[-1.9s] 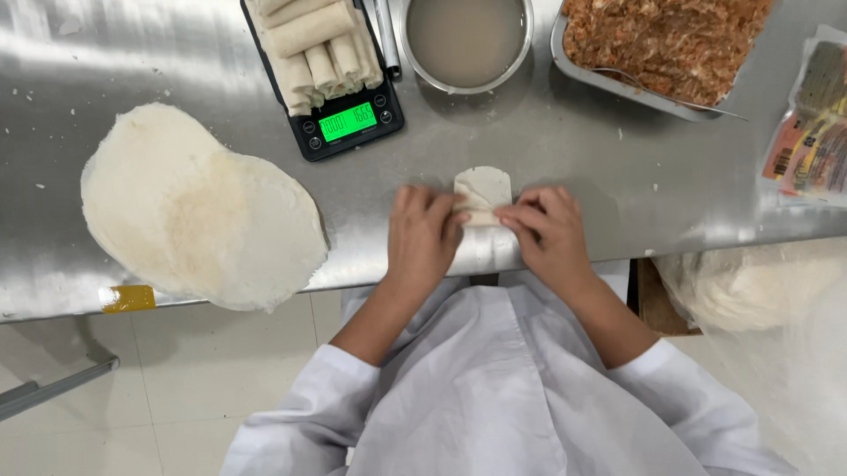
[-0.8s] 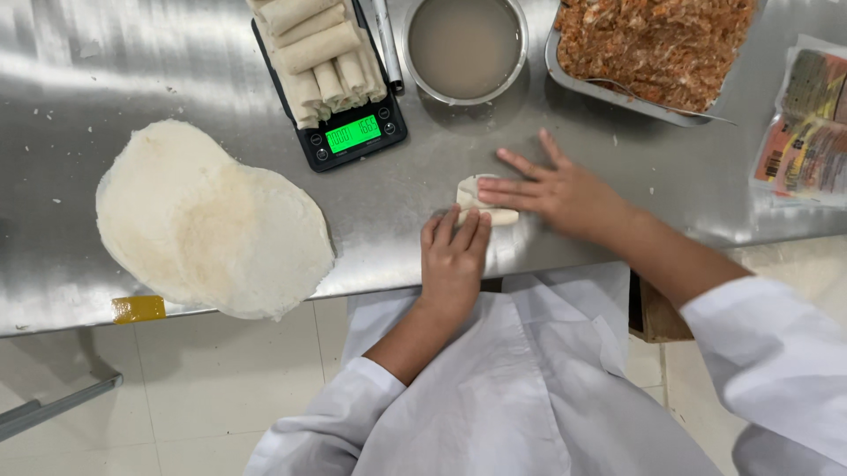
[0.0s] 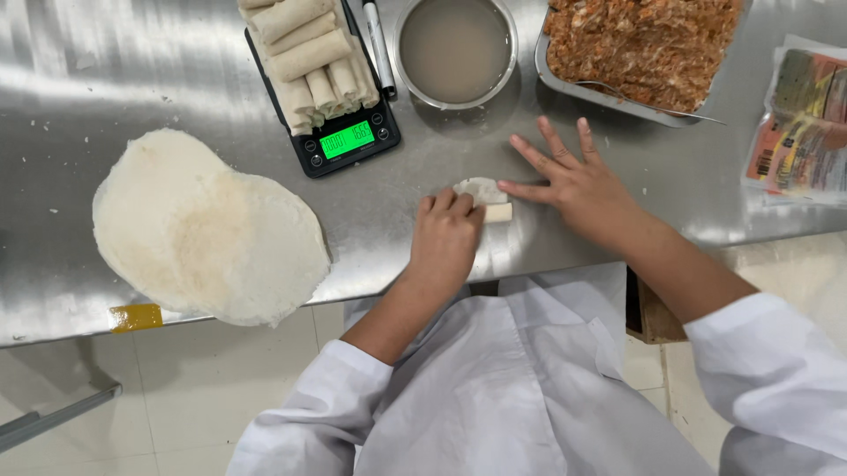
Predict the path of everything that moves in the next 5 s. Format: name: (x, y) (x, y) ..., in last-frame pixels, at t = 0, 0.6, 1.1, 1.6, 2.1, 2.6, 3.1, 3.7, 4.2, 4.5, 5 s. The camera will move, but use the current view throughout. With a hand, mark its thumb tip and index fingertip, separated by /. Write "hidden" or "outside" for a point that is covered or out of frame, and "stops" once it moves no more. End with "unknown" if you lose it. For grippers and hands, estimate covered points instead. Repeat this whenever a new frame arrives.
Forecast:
spring roll: (487, 206) (478, 201) (480, 186) (484, 241) (473, 238) hidden hidden hidden hidden hidden hidden
thin spring roll wrapper: (257, 247) (257, 247) (257, 247) (257, 247) (257, 247) (257, 247) (257, 247) (420, 230) (500, 210) (511, 210) (511, 208)
left hand: (478, 215)/(479, 212) (462, 204)/(462, 199) (465, 196)/(468, 182) (471, 246)/(472, 239) (471, 244)/(470, 196) (270, 34)/outside (278, 127)/(263, 88) (499, 313)/(497, 296) (435, 257)/(435, 251) (459, 254)/(473, 250) (477, 257)/(471, 250)
right hand: (560, 188)/(504, 187) (497, 200)/(493, 201) (500, 189)/(485, 173) (506, 245)/(490, 233) (492, 255)/(467, 251) (516, 214)/(518, 195) (514, 215)/(514, 196) (483, 236)/(484, 205) (486, 257)/(473, 246) (461, 276)/(470, 245) (480, 255)/(471, 257)

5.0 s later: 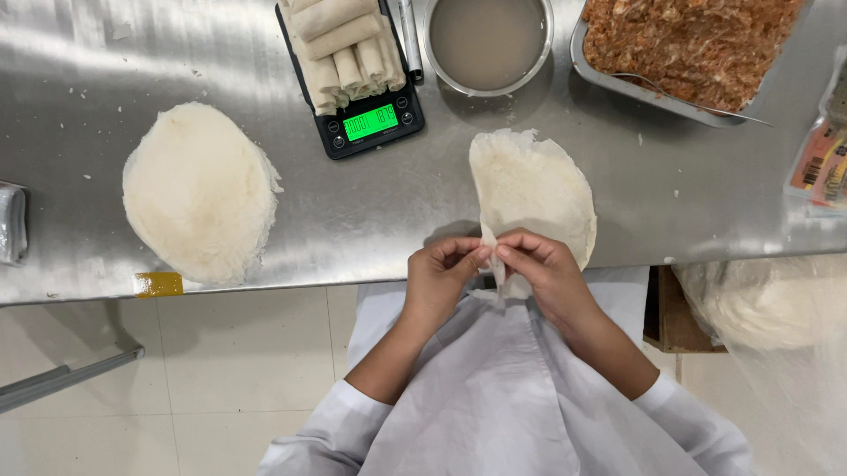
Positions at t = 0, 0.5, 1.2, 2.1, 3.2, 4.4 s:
thin spring roll wrapper: (532, 201) (530, 201) (523, 202) (513, 242) (515, 210) (497, 207)
left hand: (493, 250)/(487, 242) (465, 256)/(465, 249) (473, 249)/(474, 238) (444, 231)/(461, 201) (329, 195)/(326, 175) (485, 216)/(485, 187)
right hand: (496, 248)/(487, 249) (507, 234)/(499, 226) (487, 283)/(474, 232) (544, 230)/(529, 218) (609, 183)/(624, 160) (543, 253)/(544, 231)

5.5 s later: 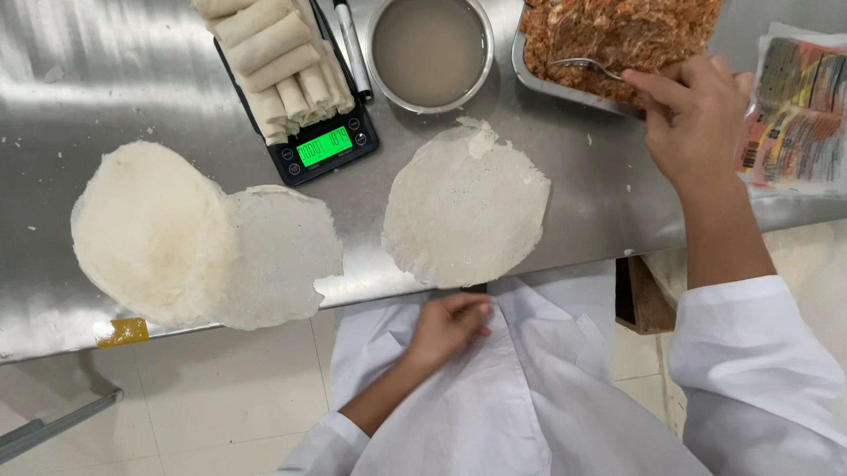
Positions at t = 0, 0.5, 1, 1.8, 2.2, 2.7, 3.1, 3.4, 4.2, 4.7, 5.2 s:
thin spring roll wrapper: (466, 205) (466, 205) (466, 205) (468, 193) (465, 187) (479, 183) (484, 184) (465, 185) (463, 177) (463, 201) (462, 195)
metal fork: (619, 77) (522, 234) (559, 221) (622, 101) stops
left hand: (487, 308)/(492, 302) (473, 270)/(484, 275) (477, 269)/(488, 275) (466, 250)/(465, 241) (434, 223)/(422, 207) (448, 235)/(459, 211) (459, 230)/(495, 221) (448, 239)/(457, 245) (450, 217)/(461, 208) (446, 214)/(451, 199) (461, 232)/(470, 211)
right hand: (656, 79)/(623, 80) (546, 235)/(538, 226) (571, 218)/(563, 215) (491, 245)/(489, 240) (466, 229)/(454, 225) (478, 237)/(466, 236) (511, 234)/(509, 223) (478, 233)/(469, 228) (483, 211)/(472, 201) (479, 207)/(481, 209) (480, 167)/(487, 173)

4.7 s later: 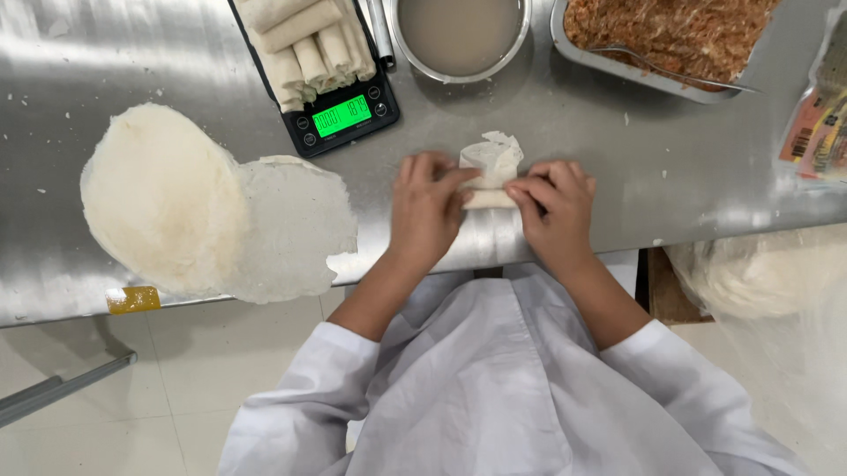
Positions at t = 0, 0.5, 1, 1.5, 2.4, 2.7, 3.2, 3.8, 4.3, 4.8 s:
thin spring roll wrapper: (490, 178) (488, 172) (489, 172) (490, 177) (493, 173) (490, 172) (491, 167) (498, 148) (487, 192) (433, 153)
left hand: (470, 192)/(477, 175) (485, 212)/(496, 190) (486, 201)/(492, 183) (489, 199)/(494, 189) (487, 192)/(496, 183) (472, 201)/(492, 185) (473, 181)/(482, 175) (475, 159)/(485, 151) (469, 198)/(470, 189) (423, 180)/(427, 173)
right hand: (507, 185)/(508, 187) (509, 142)/(516, 149) (528, 105)/(474, 82) (527, 154)/(480, 145) (545, 183)/(506, 160) (502, 207)/(495, 190) (503, 177)/(496, 173) (515, 155)/(508, 144) (502, 197)/(491, 179) (640, 216)/(637, 216)

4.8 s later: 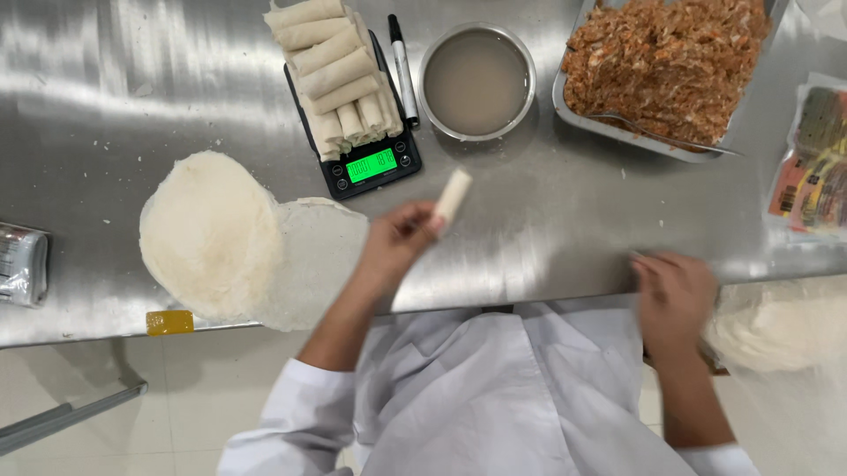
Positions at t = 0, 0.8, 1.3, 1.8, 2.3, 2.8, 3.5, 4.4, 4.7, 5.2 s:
thin spring roll wrapper: (315, 262) (315, 262) (451, 279) (499, 259) (493, 240) (497, 246) (488, 236) stops
metal fork: (664, 136) (664, 136) (664, 136) (664, 136) (664, 136) (657, 134) (716, 111) (569, 256) (544, 268) (664, 146)
portion of orange filling: hidden hidden hidden hidden hidden hidden hidden (528, 249) (497, 268) (508, 271)
left hand: (442, 221)/(446, 215) (314, 174)/(306, 148) (433, 278)/(442, 278) (483, 254)/(477, 233) (507, 268)/(543, 256) (504, 227)/(525, 214) (543, 241)/(513, 195) (510, 308)/(503, 293) (486, 299)/(486, 297) (502, 285)/(504, 285)
right hand: (640, 260)/(638, 260) (615, 305)/(608, 299) (473, 294)/(501, 207) (534, 275)/(539, 261) (642, 224)/(641, 217) (675, 144)/(671, 134) (779, 148)/(720, 117) (583, 260)/(581, 250) (564, 270)/(547, 266) (704, 160)/(689, 168)

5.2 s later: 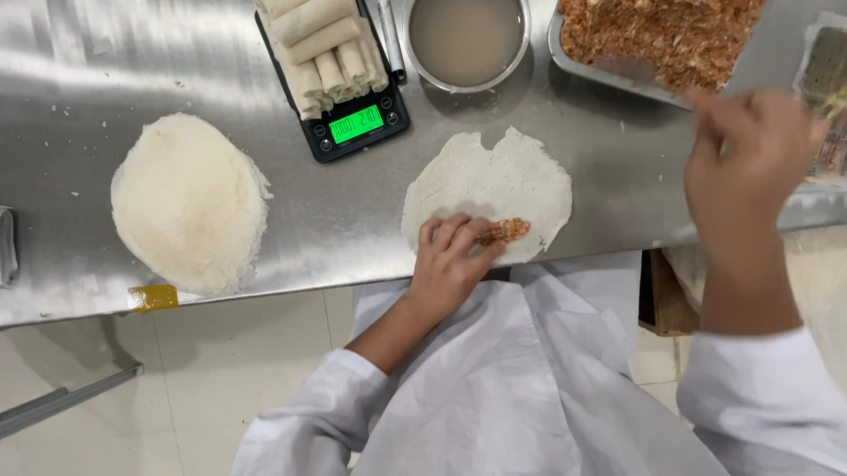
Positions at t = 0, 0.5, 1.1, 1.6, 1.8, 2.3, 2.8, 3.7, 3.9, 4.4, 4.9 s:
thin spring roll wrapper: (487, 196) (489, 183) (489, 180) (500, 178) (510, 174) (502, 183) stops
left hand: (497, 246)/(499, 246) (496, 223)/(489, 218) (465, 210)/(469, 191) (458, 221)/(468, 212) (478, 216)/(496, 192) (488, 225)/(505, 231) (482, 212)/(481, 182) (474, 201)/(478, 196) (492, 206)/(505, 196) (490, 221)/(507, 191) (490, 214)/(500, 196)
right hand: (711, 105)/(694, 114) (518, 218)/(511, 210) (519, 201)/(516, 200) (492, 212)/(470, 212) (515, 220)/(506, 223) (511, 230)/(513, 199) (519, 209)/(508, 190) (516, 198)/(518, 196) (513, 182)/(516, 190) (545, 95)/(505, 85) (574, 121)/(503, 90)

